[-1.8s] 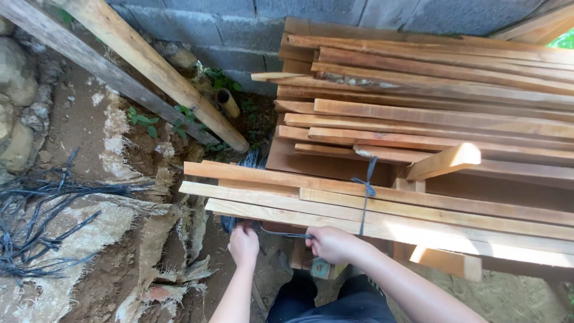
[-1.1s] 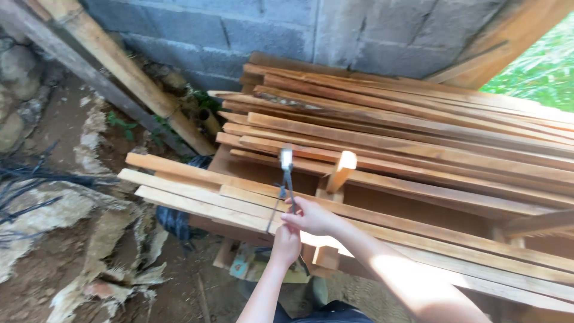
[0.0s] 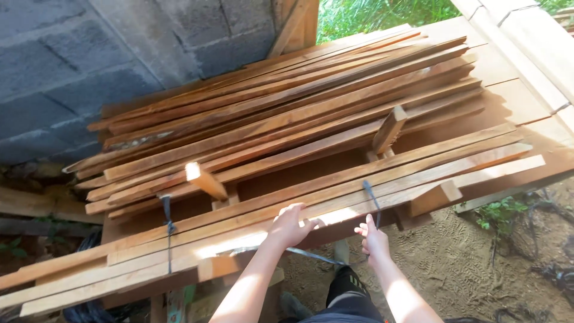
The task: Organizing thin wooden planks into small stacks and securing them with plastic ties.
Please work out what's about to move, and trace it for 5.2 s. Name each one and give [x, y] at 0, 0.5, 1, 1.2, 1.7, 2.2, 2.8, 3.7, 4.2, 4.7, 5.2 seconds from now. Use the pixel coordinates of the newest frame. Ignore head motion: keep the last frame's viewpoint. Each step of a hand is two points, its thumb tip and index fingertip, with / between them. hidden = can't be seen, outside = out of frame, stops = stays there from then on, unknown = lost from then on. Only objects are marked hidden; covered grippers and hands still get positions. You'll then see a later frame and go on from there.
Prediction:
black plastic tie strip: [350, 260] [368, 228] [374, 215] [374, 218] [379, 210] [377, 213] [382, 212] [381, 210] [376, 207] [395, 221] [374, 289]
small bundle of thin wooden planks: [283, 218] [283, 218] [283, 218] [290, 225] [292, 221] [291, 221] [296, 218] [298, 219] [298, 219] [293, 222] [290, 222]
left hand: [318, 220]/[303, 205] [354, 198]/[333, 183] [357, 206]/[334, 190] [353, 227]/[335, 180] [350, 232]/[339, 180] [358, 198]/[338, 183] [362, 170]/[343, 186] [363, 191]/[343, 189] [366, 194]/[344, 191] [354, 229]/[349, 178] [356, 228]/[354, 181]
right hand: [372, 215]/[361, 225] [367, 207]/[359, 231] [371, 200]/[359, 212] [371, 199]/[359, 208] [374, 197]/[360, 210] [371, 204]/[360, 216] [379, 201]/[373, 204] [377, 190]/[372, 206] [372, 194]/[367, 210] [374, 191]/[365, 211] [370, 234]/[372, 248]

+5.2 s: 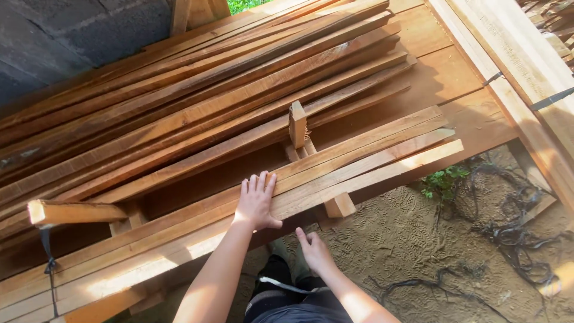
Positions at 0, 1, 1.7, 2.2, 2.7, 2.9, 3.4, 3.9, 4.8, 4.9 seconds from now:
black plastic tie strip: [300, 287] hidden hidden [282, 229] [268, 228] [272, 214] [273, 192] [263, 169] [261, 176] [262, 178]
small bundle of thin wooden planks: [206, 230] [211, 225] [220, 222] [200, 227] stops
left hand: [278, 226]/[273, 174] [265, 178]/[265, 175] [275, 167]/[273, 176] [255, 149]/[260, 156] [251, 161]/[256, 167] [250, 161]/[255, 167] [243, 155]/[252, 159] [243, 157]/[251, 163] [255, 165]/[262, 172] [253, 165]/[260, 172]
right hand: [296, 230]/[302, 241] [284, 222]/[280, 224] [294, 237]/[292, 238] [291, 233]/[296, 238] [267, 232]/[272, 244] [276, 203]/[266, 214] [272, 213]/[269, 210] [258, 180]/[257, 175] [255, 170]/[250, 172] [258, 167]/[253, 170]

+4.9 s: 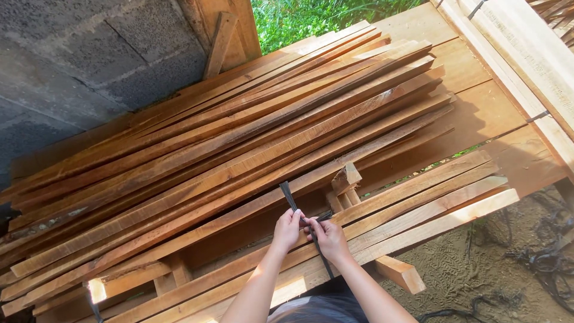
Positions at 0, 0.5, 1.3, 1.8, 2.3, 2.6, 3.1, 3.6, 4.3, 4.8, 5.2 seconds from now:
left hand: [299, 212]/[306, 219] [310, 227]/[310, 222] [309, 225]/[310, 220] [307, 220]/[307, 216] [303, 206]/[303, 210] [308, 211]/[307, 223] [306, 212]/[311, 226] [299, 206]/[304, 214] [313, 223]/[315, 228] [305, 208]/[311, 218] [300, 209]/[306, 217]
right hand: [311, 222]/[304, 223] [312, 219]/[314, 220] [314, 237]/[309, 236] [310, 229]/[303, 224] [313, 239]/[312, 241] [315, 247]/[314, 242] [314, 244]/[313, 239] [315, 246]/[313, 245] [315, 249]/[313, 246] [314, 245]/[313, 241] [317, 239]/[317, 233]

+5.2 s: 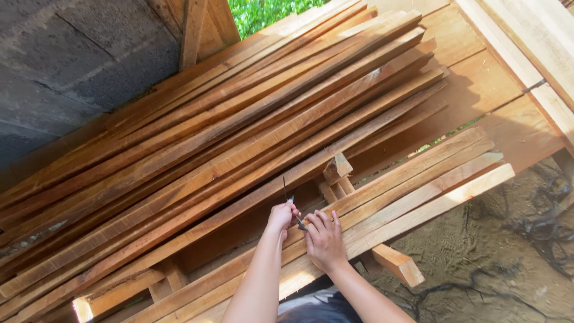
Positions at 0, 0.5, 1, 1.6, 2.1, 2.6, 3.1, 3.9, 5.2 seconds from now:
black plastic tie strip: [301, 225] [301, 225] [298, 220] [299, 220] [300, 222] [299, 222] [304, 227] [311, 231] [313, 237]
left hand: [288, 200]/[295, 207] [288, 199]/[294, 204] [300, 215]/[301, 217] [299, 204]/[303, 212] [290, 196]/[297, 202] [285, 195]/[292, 199] [285, 200]/[291, 202] [297, 216]/[303, 211] [301, 216]/[302, 215]
right hand: [305, 230]/[305, 224] [303, 239]/[303, 234] [299, 240]/[299, 234] [300, 238]/[300, 233] [303, 235]/[301, 229] [301, 230]/[297, 227] [294, 218]/[297, 219] [297, 213]/[298, 223] [307, 214]/[302, 215]

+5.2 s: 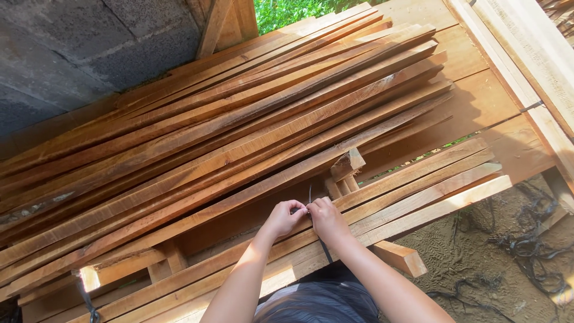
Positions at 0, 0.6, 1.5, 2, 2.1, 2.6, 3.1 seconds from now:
black plastic tie strip: [316, 233] [315, 227] [316, 228] [311, 213] [311, 215] [312, 224] [320, 228]
left hand: [305, 213]/[305, 211] [306, 209]/[305, 210] [309, 205]/[309, 212] [306, 198]/[305, 204] [304, 196]/[305, 202] [307, 195]/[309, 200] [310, 210]/[311, 211]
right hand: [313, 210]/[309, 211] [311, 211]/[308, 217] [311, 213]/[314, 211] [313, 226]/[321, 232] [314, 227]/[321, 233] [308, 216]/[310, 206] [308, 197]/[308, 203]

